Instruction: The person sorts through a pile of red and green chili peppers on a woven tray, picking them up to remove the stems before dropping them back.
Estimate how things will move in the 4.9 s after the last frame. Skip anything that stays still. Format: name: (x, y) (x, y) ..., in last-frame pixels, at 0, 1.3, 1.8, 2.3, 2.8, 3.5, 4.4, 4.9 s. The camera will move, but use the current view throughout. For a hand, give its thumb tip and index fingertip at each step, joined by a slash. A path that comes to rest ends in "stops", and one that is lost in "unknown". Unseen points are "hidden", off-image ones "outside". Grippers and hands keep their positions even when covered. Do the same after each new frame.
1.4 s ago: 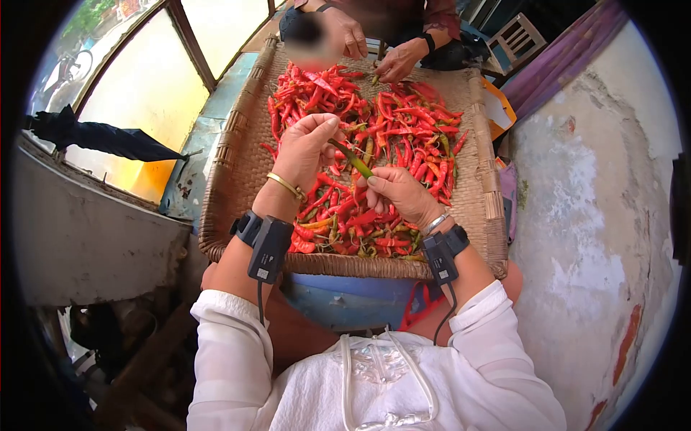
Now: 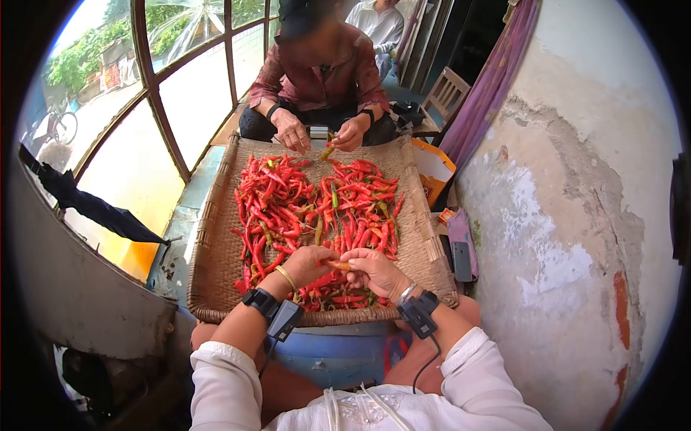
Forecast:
small orange chili pepper: (339, 265) (349, 184) hidden hidden hidden hidden hidden hidden
orange-red chili pepper: hidden hidden (346, 265) (351, 211) (353, 215) hidden hidden hidden
thick red chili pepper: hidden hidden hidden hidden hidden (330, 245) (348, 259) hidden
left hand: (333, 270)/(336, 260) (347, 197)/(347, 203) (349, 273)/(343, 275) (345, 216)/(343, 230) (315, 269)/(314, 255) (326, 256)/(321, 255) (340, 270)/(338, 274) (324, 216)/(321, 214)
right hand: (351, 262)/(343, 259) (371, 241)/(364, 240) (358, 249)/(353, 251) (370, 241)/(364, 239) (365, 245)/(358, 244) (355, 254)/(348, 254) (361, 241)/(358, 249) (365, 243)/(357, 242)

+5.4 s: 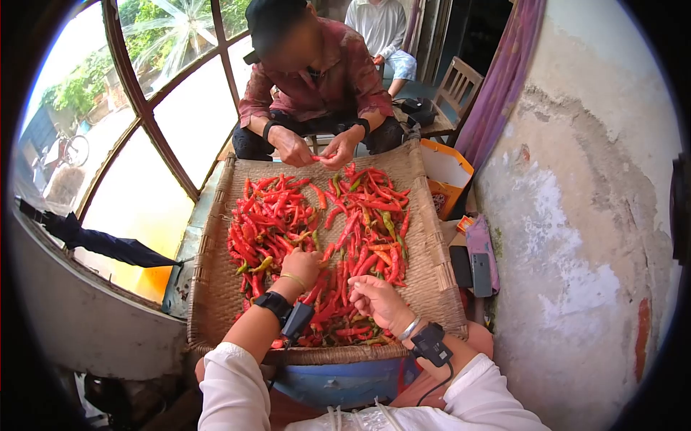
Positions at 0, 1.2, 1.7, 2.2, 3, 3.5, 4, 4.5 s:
olive green chili pepper: hidden hidden (299, 277) (330, 306) hidden hidden hidden hidden
red chili pepper: hidden hidden hidden hidden hidden (321, 284) (347, 287) hidden
left hand: (314, 265)/(316, 257) (276, 277)/(267, 253) (301, 287)/(296, 278) (333, 313)/(327, 268) (299, 280)/(299, 260) (315, 291)/(317, 284) (319, 304)/(322, 302) (307, 289)/(306, 292)
right hand: (358, 284)/(351, 283) (357, 287)/(348, 281) (354, 291)/(347, 289) (337, 312)/(333, 304) (354, 282)/(346, 279) (345, 293)/(340, 292) (363, 275)/(364, 279) (355, 243)/(350, 247)

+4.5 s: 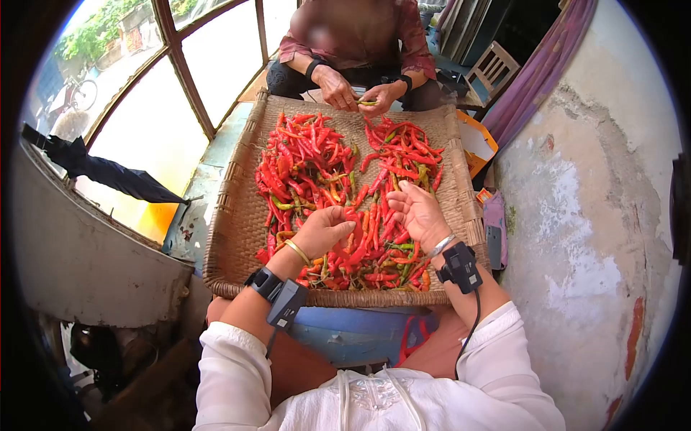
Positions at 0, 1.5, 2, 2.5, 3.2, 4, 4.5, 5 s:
slim yellow-green chili pepper: hidden hidden hidden hidden hidden (359, 221) (397, 175) hidden
left hand: (354, 222)/(351, 226) (323, 191)/(323, 188) (332, 220)/(327, 207) (329, 242)/(326, 229) (319, 233)/(309, 214) (351, 235)/(351, 223) (347, 229)/(344, 222) (320, 224)/(312, 208)
right hand: (406, 182)/(398, 186) (377, 187)/(365, 193) (349, 202)/(346, 199) (330, 191)/(334, 188) (334, 200)/(334, 199) (368, 218)/(360, 218) (412, 176)/(406, 172) (362, 234)/(358, 214)

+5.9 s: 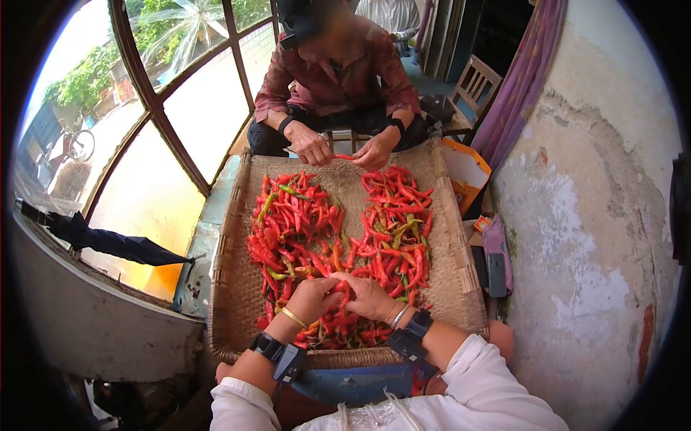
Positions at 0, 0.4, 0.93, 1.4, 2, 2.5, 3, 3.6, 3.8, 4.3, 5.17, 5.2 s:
red chili pepper: (342, 290) (353, 293) (398, 223) hidden hidden hidden hidden hidden hidden hidden hidden hidden
yellow-orange chili pepper: hidden hidden hidden hidden (324, 280) (346, 281) hidden hidden hidden hidden hidden hidden
brownish green chili pepper: hidden hidden hidden hidden hidden hidden hidden (350, 288) (387, 235) hidden hidden hidden
left hand: (342, 298)/(340, 290) (354, 312)/(345, 307) (323, 298)/(316, 293) (300, 273)/(292, 254) (316, 285)/(312, 280) (334, 287)/(330, 281) (335, 285)/(334, 279) (341, 290)/(337, 285) (335, 277)/(329, 271) (341, 287)/(346, 281) (328, 275)/(322, 264) (328, 275)/(322, 264)
right hand: (342, 303)/(333, 276) (340, 295)/(337, 290) (405, 231)/(399, 225) (351, 280)/(347, 277) (355, 275)/(350, 272) (343, 287)/(338, 276) (381, 247)/(393, 218) (361, 288)/(356, 288) (387, 248)/(386, 238) (337, 309)/(336, 301) (390, 245)/(385, 243) (396, 241)/(391, 239)

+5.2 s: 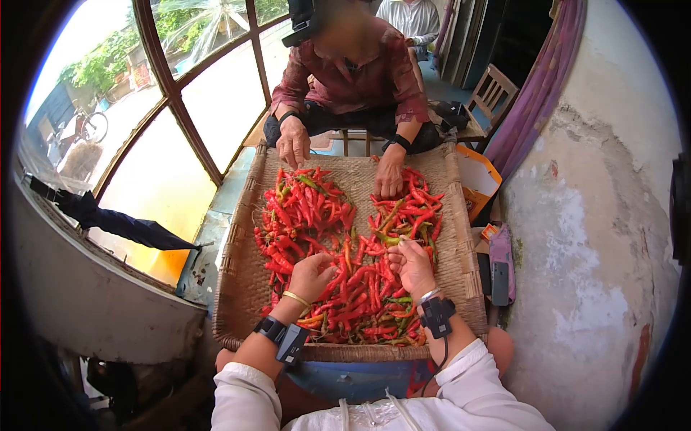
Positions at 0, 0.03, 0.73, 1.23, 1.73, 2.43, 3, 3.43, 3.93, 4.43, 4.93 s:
long red chili pepper: hidden hidden hidden hidden hidden hidden hidden (374, 304) (399, 231) hidden hidden
left hand: (336, 270)/(331, 259) (336, 270)/(331, 259) (295, 241)/(298, 238) (288, 237)/(296, 238) (294, 240)/(297, 239) (307, 223)/(293, 205) (331, 282)/(330, 260) (369, 314)/(365, 304) (338, 295)/(332, 288) (340, 301)/(336, 287) (346, 291)/(343, 277)
right hand: (399, 244)/(394, 243) (405, 241)/(400, 239) (459, 234)/(451, 224) (454, 214)/(441, 191) (360, 301)/(360, 287) (364, 309)/(366, 300) (371, 308)/(370, 295) (383, 304)/(377, 302) (405, 244)/(402, 237) (350, 284)/(348, 276) (349, 284)/(346, 286)

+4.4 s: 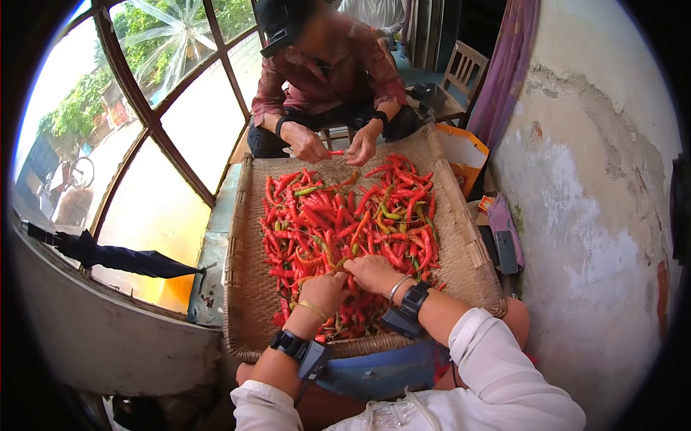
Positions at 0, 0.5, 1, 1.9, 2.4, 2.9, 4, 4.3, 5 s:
slim red chili pepper: hidden (350, 273) (367, 254) hidden hidden hidden hidden hidden hidden
long red chili pepper: hidden hidden hidden hidden hidden hidden (350, 283) (346, 287) (381, 218)
left hand: (348, 294)/(342, 280) (353, 283)/(347, 269) (348, 275)/(340, 273) (343, 276)/(338, 274) (320, 277)/(314, 275) (342, 283)/(340, 267) (347, 294)/(345, 281) (350, 297)/(351, 283) (345, 295)/(344, 288)
right hand: (356, 276)/(353, 269) (354, 274)/(351, 277) (387, 237)/(383, 242) (381, 227)/(381, 226) (359, 280)/(350, 273) (352, 266)/(349, 265) (351, 270)/(347, 264) (347, 269)/(343, 265) (400, 212)/(396, 211)

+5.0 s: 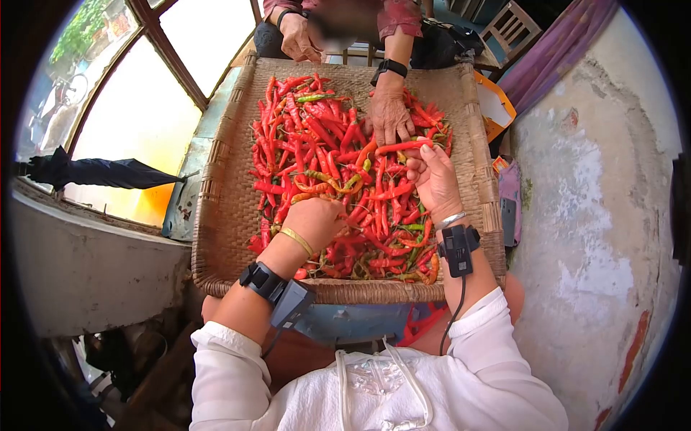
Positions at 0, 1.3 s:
left hand: (340, 229)/(339, 220) (343, 208)/(339, 204)
right hand: (427, 145)/(421, 143) (444, 144)/(436, 149)

